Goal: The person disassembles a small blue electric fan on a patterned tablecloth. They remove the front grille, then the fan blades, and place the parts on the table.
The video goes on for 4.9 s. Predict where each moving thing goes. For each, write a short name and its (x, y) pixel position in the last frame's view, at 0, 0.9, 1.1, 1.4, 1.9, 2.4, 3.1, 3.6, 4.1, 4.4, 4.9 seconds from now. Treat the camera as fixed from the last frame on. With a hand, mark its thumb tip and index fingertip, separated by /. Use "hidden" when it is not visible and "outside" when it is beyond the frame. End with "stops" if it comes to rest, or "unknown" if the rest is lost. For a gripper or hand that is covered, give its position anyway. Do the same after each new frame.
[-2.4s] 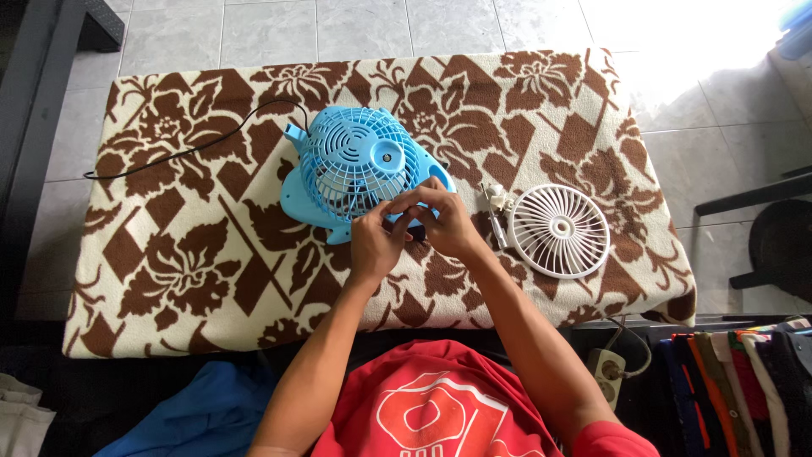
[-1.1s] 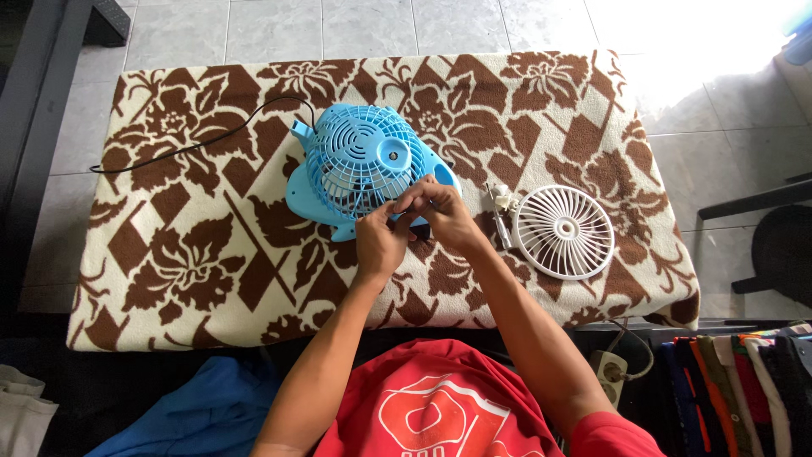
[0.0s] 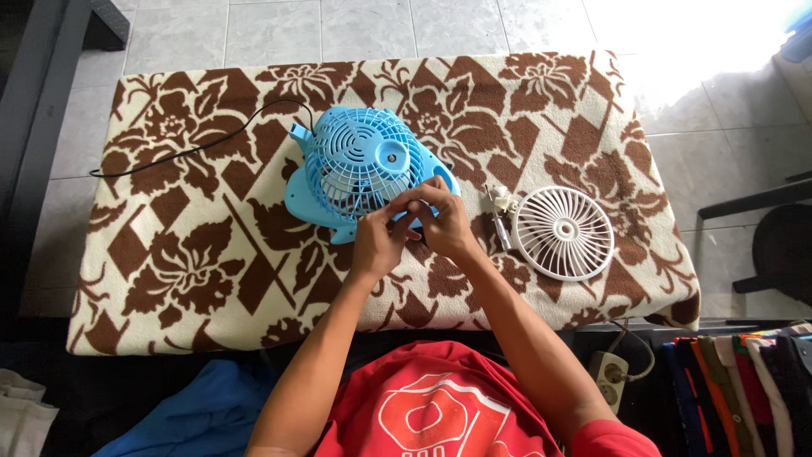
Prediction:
small black screwdriver: (417, 204) (412, 204) (412, 209) (411, 210) (413, 200) (412, 201) (407, 199) (431, 199) (464, 182) (454, 190) (421, 215)
left hand: (414, 210)/(418, 203) (416, 214)/(411, 211) (417, 213)/(415, 209) (414, 213)/(414, 209) (419, 207)/(407, 212) (422, 210)/(408, 200) (414, 207)/(402, 202) (424, 236)/(413, 222) (439, 223)/(427, 216) (434, 235)/(420, 231) (405, 264)/(385, 249)
right hand: (413, 207)/(397, 208) (411, 206)/(420, 202) (413, 210)/(406, 209) (420, 205)/(404, 208) (414, 202)/(421, 191) (418, 198)/(410, 197) (402, 209)/(412, 191) (432, 195)/(432, 183) (462, 184)/(471, 172) (449, 191)/(454, 183) (415, 221)/(419, 205)

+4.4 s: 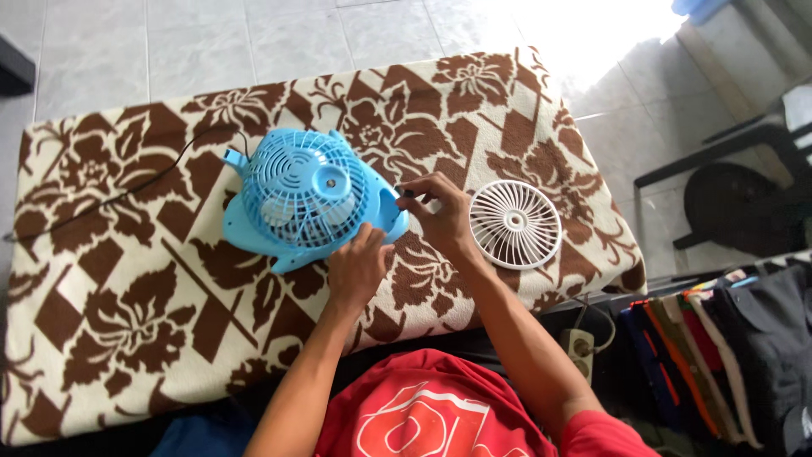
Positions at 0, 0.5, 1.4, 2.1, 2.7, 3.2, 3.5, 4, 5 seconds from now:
small blue electric fan: (308, 197) (295, 196) stops
small black screwdriver: (405, 197) (374, 227) (344, 250) (344, 246) (340, 247) (341, 258) (343, 254) (343, 254) (336, 257)
left hand: (393, 244)/(378, 241) (366, 278)/(343, 266) (355, 253)/(348, 248) (348, 251)/(348, 249) (350, 248)/(347, 246) (361, 255)/(339, 267) (354, 252)/(337, 263) (350, 261)/(353, 246) (354, 250)/(335, 266)
right hand: (400, 199)/(403, 190) (369, 234)/(371, 217) (346, 257)/(341, 243) (336, 244)/(353, 237) (354, 239)/(348, 245) (346, 255)/(344, 254) (337, 256)/(351, 245) (361, 243)/(345, 247) (334, 261)/(351, 244)

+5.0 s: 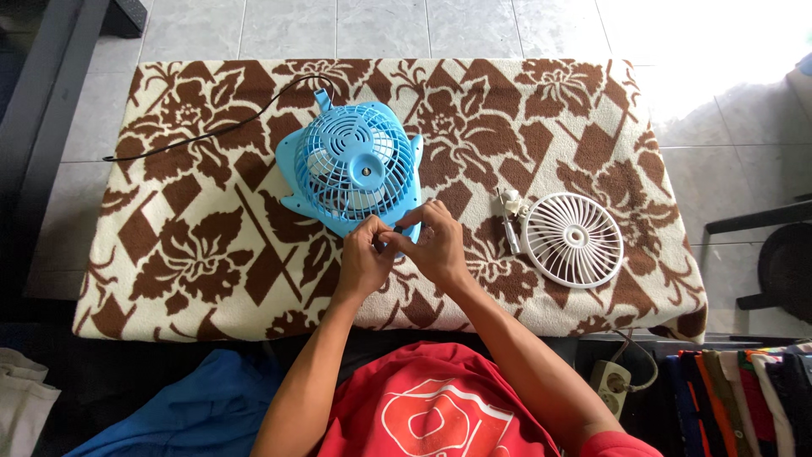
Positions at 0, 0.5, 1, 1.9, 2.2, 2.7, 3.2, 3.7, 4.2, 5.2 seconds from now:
left hand: (406, 232)/(386, 243) (405, 236)/(390, 233) (408, 235)/(400, 240) (409, 241)/(404, 229) (408, 237)/(407, 234) (405, 233)/(388, 245) (399, 235)/(405, 236) (409, 229)/(392, 236) (410, 238)/(406, 232) (406, 236)/(401, 238)
right hand: (386, 238)/(405, 225) (391, 236)/(391, 225) (414, 237)/(385, 232) (411, 234)/(391, 230) (405, 234)/(385, 229) (386, 235)/(393, 223) (410, 228)/(392, 231) (392, 238)/(402, 221) (412, 229)/(394, 231) (409, 234)/(390, 230)

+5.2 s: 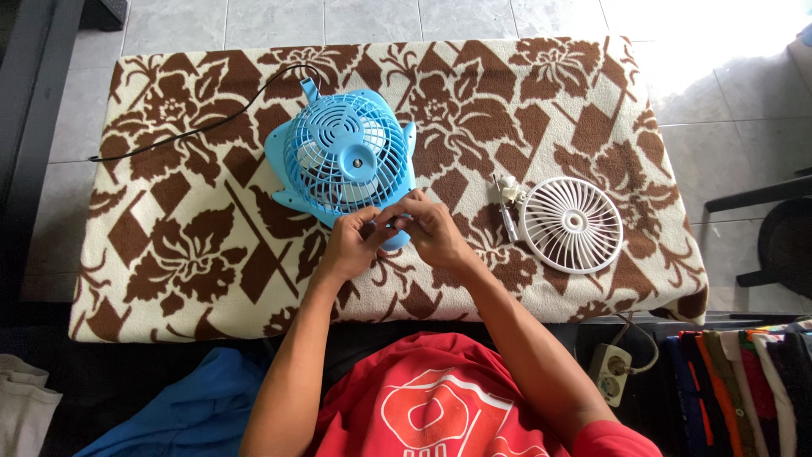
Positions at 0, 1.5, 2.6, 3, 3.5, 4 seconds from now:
small black screwdriver: (379, 225) (391, 216) (394, 220) (390, 223) (422, 173) (420, 168)
left hand: (398, 228)/(393, 229) (397, 226)/(382, 224) (397, 233)/(388, 236) (398, 228)/(388, 235) (402, 201)/(394, 193) (411, 189)/(409, 181)
right hand: (402, 226)/(382, 223) (384, 221)/(388, 211) (404, 219)/(387, 215) (382, 234)/(383, 213) (415, 182)/(421, 162) (415, 171)/(418, 158)

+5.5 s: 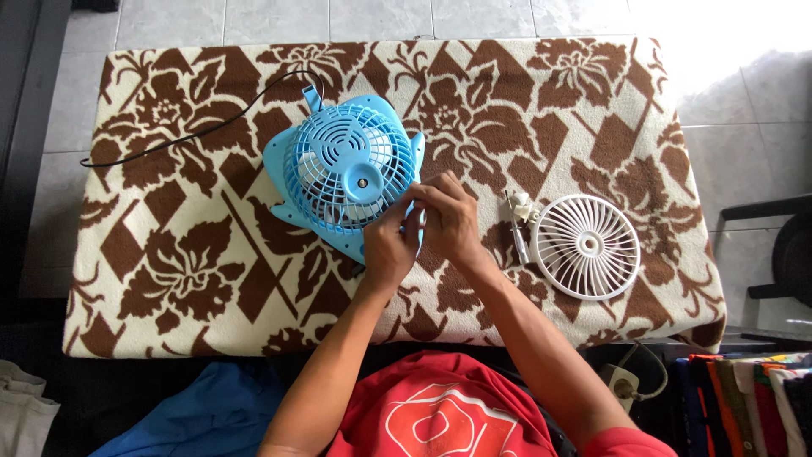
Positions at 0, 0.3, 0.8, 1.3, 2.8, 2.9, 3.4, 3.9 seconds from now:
left hand: (417, 204)/(415, 189) (416, 203)/(421, 203) (422, 204)/(416, 208) (422, 208)/(418, 198) (419, 207)/(414, 204) stops
right hand: (428, 194)/(409, 189) (425, 196)/(407, 194) (404, 201)/(414, 186) (426, 190)/(421, 191) (427, 199)/(412, 199) (422, 208)/(414, 196) (412, 201)/(413, 195) (428, 199)/(405, 197)

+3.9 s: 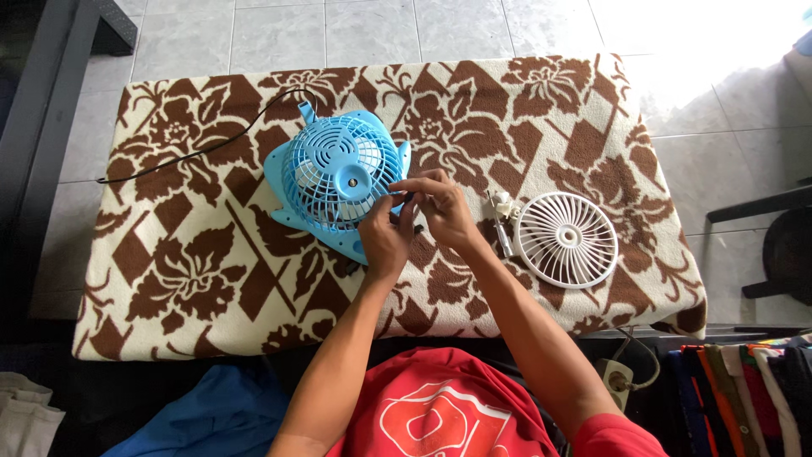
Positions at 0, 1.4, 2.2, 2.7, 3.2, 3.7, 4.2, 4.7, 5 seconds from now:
right hand: (418, 195)/(396, 193) (407, 195)/(416, 185) (419, 194)/(402, 188) (414, 195)/(420, 189) (413, 196)/(403, 195) (407, 196)/(420, 181) (418, 191)/(406, 194) (407, 192)/(412, 177) (406, 191)/(408, 186)

